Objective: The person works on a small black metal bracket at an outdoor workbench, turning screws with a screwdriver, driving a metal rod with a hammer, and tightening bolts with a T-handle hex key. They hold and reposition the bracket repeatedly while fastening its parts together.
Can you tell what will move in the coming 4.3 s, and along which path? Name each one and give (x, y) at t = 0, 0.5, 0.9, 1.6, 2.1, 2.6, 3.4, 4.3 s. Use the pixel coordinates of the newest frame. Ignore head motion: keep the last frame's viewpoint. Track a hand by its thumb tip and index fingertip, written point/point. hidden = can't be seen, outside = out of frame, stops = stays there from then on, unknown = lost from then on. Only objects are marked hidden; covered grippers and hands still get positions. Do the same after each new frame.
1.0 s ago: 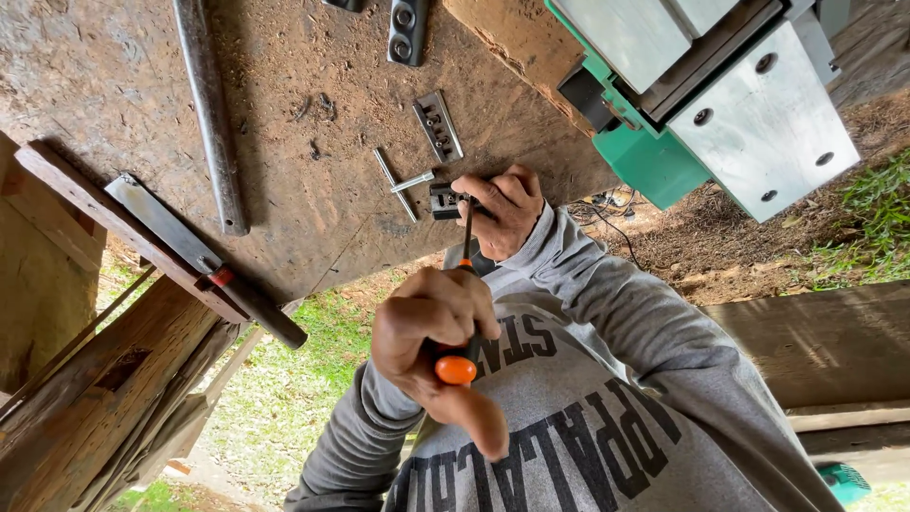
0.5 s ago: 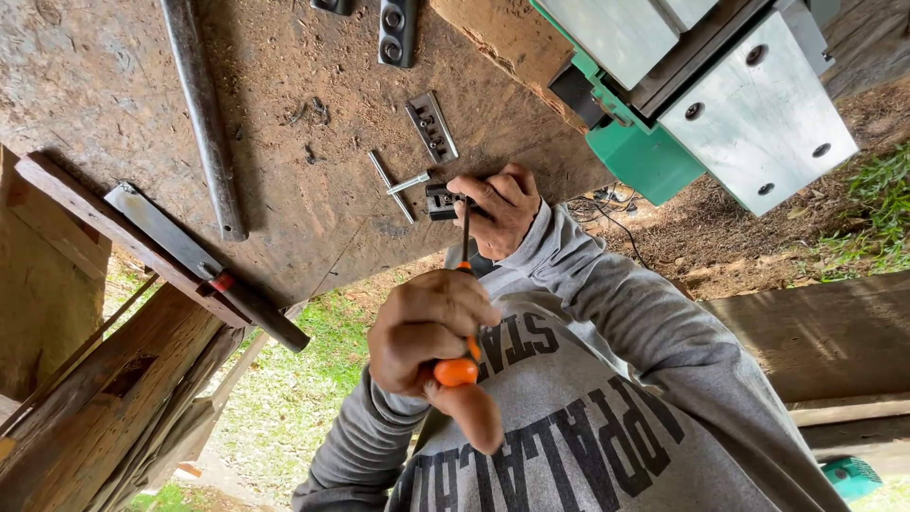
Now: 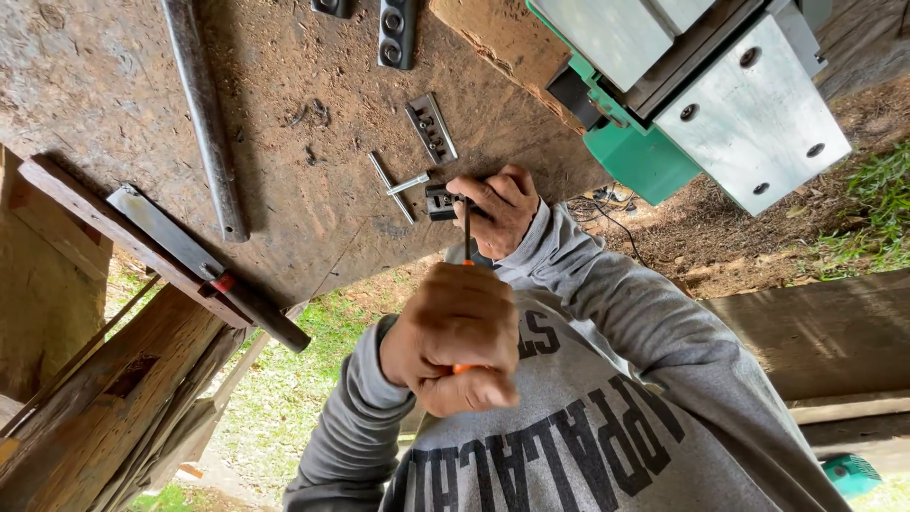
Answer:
orange and black screwdriver: (468, 263) (449, 253) (454, 265) (269, 243) (325, 202) stops
small black metal bracket: (449, 202) (449, 203) (444, 205) (467, 186) (467, 186) (499, 174) (540, 217) (539, 159)
left hand: (486, 400)/(485, 359) (475, 398)/(479, 331) (500, 378)/(478, 352) (245, 320)/(250, 318) (353, 256)/(305, 268) (493, 204)/(502, 171) (538, 311)/(523, 237) (385, 351)/(466, 299)
right hand: (461, 215)/(462, 206) (461, 211)/(462, 206) (457, 218)/(458, 211) (535, 256)/(535, 241) (587, 252)/(590, 230) (566, 241)/(556, 217) (551, 216)/(529, 201) (536, 213)/(547, 158)

